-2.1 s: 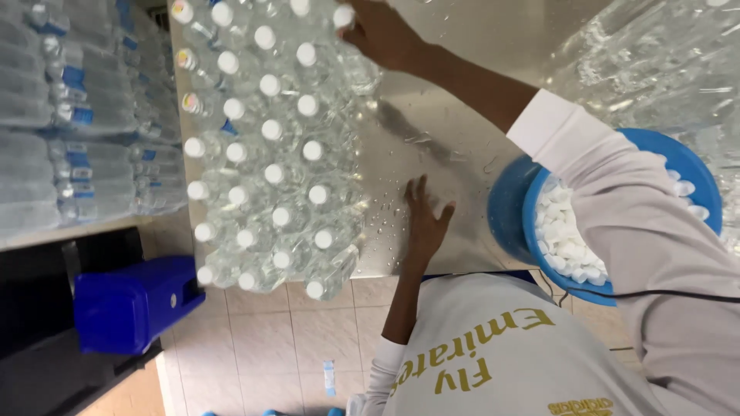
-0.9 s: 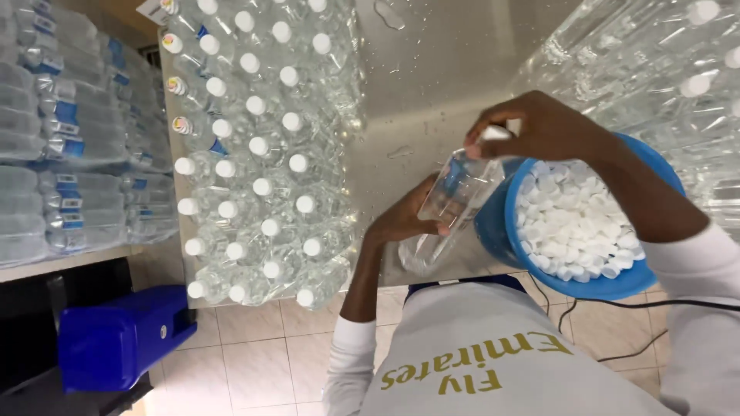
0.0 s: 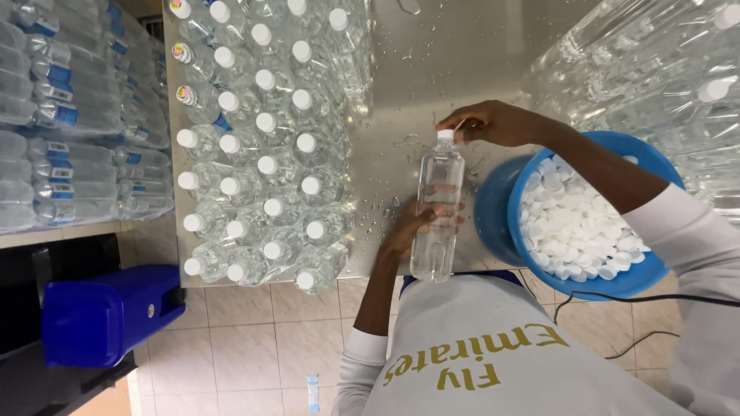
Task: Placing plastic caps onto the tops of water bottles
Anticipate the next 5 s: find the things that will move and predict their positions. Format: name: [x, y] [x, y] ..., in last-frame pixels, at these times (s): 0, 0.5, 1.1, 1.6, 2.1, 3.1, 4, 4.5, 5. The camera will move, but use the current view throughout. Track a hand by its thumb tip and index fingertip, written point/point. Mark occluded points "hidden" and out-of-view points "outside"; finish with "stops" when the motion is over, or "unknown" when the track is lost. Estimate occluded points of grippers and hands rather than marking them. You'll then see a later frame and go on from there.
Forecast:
clear water bottle with white cap: [437, 209] [462, 232] [475, 246] [470, 215] [379, 158] [354, 100] stops
clear water bottle with white cap: hidden hidden hidden hidden hidden [572, 42] [449, 240] [435, 295] [430, 228]
left hand: [452, 211]/[452, 189] [472, 253]/[469, 201] [473, 271]/[488, 221] [469, 207]/[475, 179] [396, 193]/[369, 173] [417, 214]/[411, 194] [450, 268]/[464, 226] [442, 292]/[453, 244] [445, 249]/[435, 197]
right hand: [459, 136]/[442, 127] [498, 161]/[540, 174] [533, 178]/[552, 192] [527, 161]/[546, 176] [370, 135]/[379, 121] outside [501, 184]/[494, 182] [499, 294]/[492, 259] [472, 185]/[495, 200]

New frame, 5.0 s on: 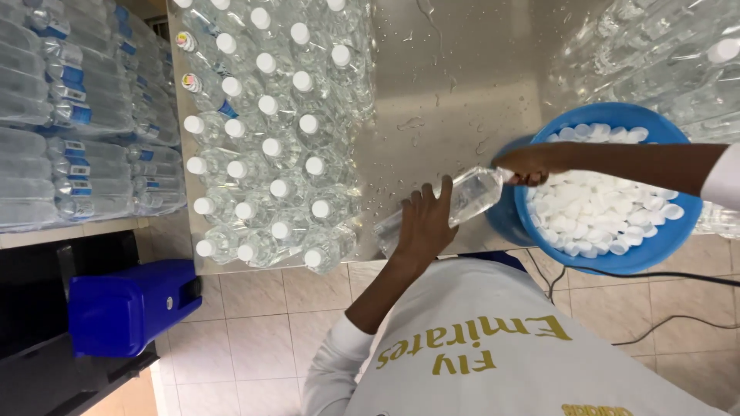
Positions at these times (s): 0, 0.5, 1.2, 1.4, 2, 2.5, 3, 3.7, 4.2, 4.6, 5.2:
clear water bottle with white cap: [442, 210] [379, 139] [363, 119] stops
clear water bottle with white cap: hidden hidden [640, 75] [624, 73] [472, 171] [450, 193] [459, 208] [472, 203] [397, 180] [365, 158] [365, 158]
left hand: [457, 228]/[446, 177] [400, 160]/[401, 159] [422, 183]/[415, 172] [435, 187]/[431, 174] [492, 194]/[485, 141] [465, 187]/[461, 176] [468, 224]/[466, 180] [482, 223]/[468, 177] [423, 201]/[395, 195] [382, 187]/[383, 169] [439, 181]/[438, 169]
right hand: [483, 166]/[507, 180] [360, 120]/[368, 102] [695, 40]/[732, 49] [649, 47]/[684, 39] [515, 100]/[515, 59] [486, 114]/[472, 101] [489, 133]/[535, 149] [519, 160]/[519, 168] [382, 169]/[392, 151] [451, 110]/[451, 100] [643, 3]/outside

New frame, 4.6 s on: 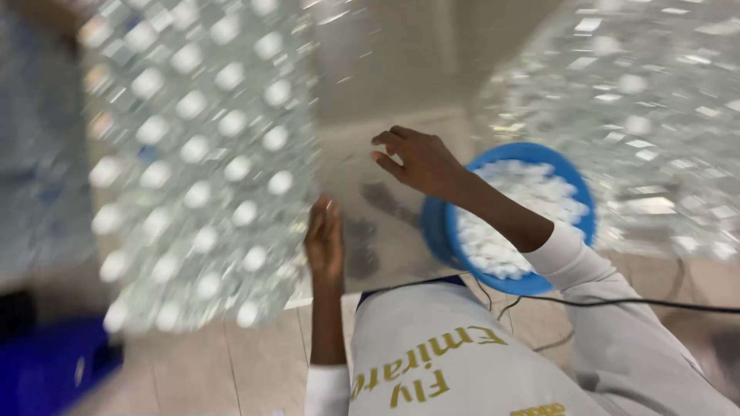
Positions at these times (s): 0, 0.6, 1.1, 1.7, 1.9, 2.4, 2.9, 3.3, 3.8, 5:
clear water bottle with white cap: hidden [512, 93] [413, 211] [407, 243] [402, 260] [414, 252] [326, 247] [307, 231] stops
clear water bottle with white cap: hidden hidden hidden hidden hidden hidden hidden hidden [581, 126] [427, 254]
left hand: [318, 221]/[318, 204] [373, 215]/[372, 202] [415, 257]/[398, 175] [415, 272]/[403, 215] [396, 296]/[417, 249] [426, 272]/[398, 226] [363, 247]/[310, 247] [324, 253]/[314, 250] [327, 255]/[329, 248] [436, 293]/[424, 232]
right hand: [376, 152]/[376, 141] [532, 60]/[552, 55] [439, 198]/[445, 184] [443, 191]/[485, 215] [459, 236]/[452, 216] [448, 196]/[457, 206] [319, 246]/[326, 231] [382, 176]/[385, 170] [605, 83]/[628, 86] [465, 220]/[474, 217]

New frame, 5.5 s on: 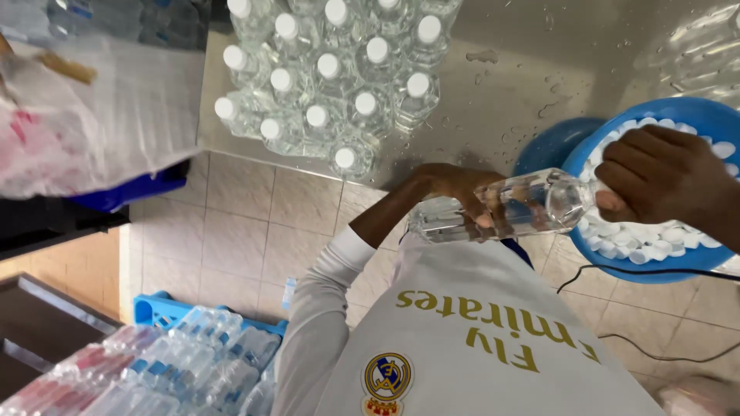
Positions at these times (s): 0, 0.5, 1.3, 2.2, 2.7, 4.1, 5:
clear water bottle with white cap: [506, 207] [481, 178] [407, 144] stops
clear water bottle with white cap: hidden hidden hidden outside outside [544, 177] outside
left hand: [485, 225]/[525, 212] [475, 177]/[497, 142] [404, 183]/[368, 176] [527, 152]/[533, 142] [655, 140]/[654, 81] [550, 199]/[581, 164] [550, 79]/[524, 24]
right hand: [596, 196]/[616, 178] [545, 138]/[563, 168] [441, 152]/[435, 125] outside outside [626, 127]/[645, 108] outside

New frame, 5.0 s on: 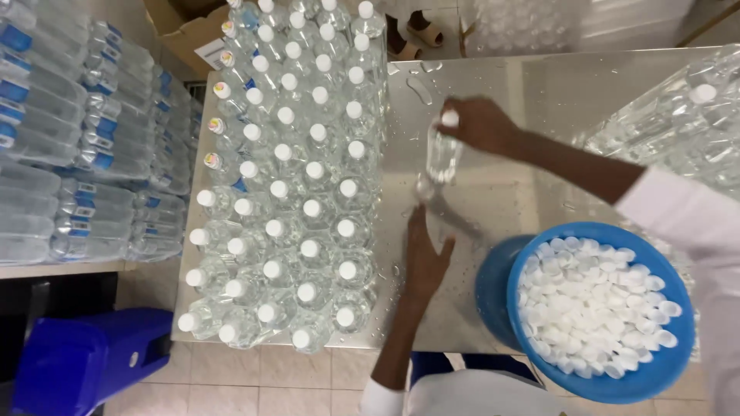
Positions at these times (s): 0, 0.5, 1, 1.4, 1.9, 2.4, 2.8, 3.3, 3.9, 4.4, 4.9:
clear water bottle with white cap: [443, 150] [427, 115] [411, 80] [399, 54] stops
clear water bottle with white cap: hidden hidden hidden hidden [612, 142] [523, 257] [483, 309] [484, 351] [487, 270] [432, 181] [387, 106]
left hand: [454, 241]/[421, 207] [429, 292]/[409, 270] [427, 294]/[407, 271] [423, 300]/[402, 272] [477, 282]/[465, 250] [504, 309]/[503, 229] [474, 348]/[481, 298] [463, 375]/[503, 347] [507, 287]/[482, 239] [446, 282]/[415, 248] [456, 316]/[438, 288]

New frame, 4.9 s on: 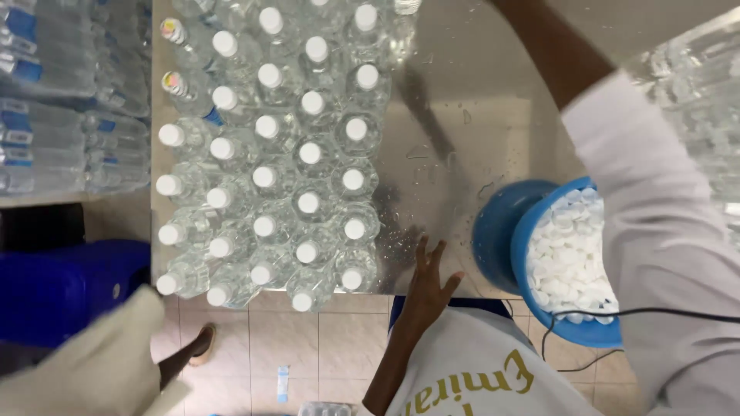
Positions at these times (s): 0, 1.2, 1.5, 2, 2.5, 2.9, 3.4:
clear water bottle with white cap: [404, 17] outside stops
pile of white plastic caps: [575, 254] [567, 260] [580, 264] [583, 261] [543, 253] [542, 252] [559, 256]
left hand: [463, 273]/[444, 242] [613, 211]/[565, 195] [632, 213]/[588, 225] [652, 239]/[583, 219] [602, 217]/[559, 203] [619, 203]/[583, 212] [601, 200]/[565, 194]
right hand: [427, 30]/[428, 20] [627, 308]/[627, 300] [633, 307]/[634, 300] [669, 269]/[664, 251] [559, 223]/[557, 236] [567, 208]/[552, 210] [630, 232]/[605, 223]

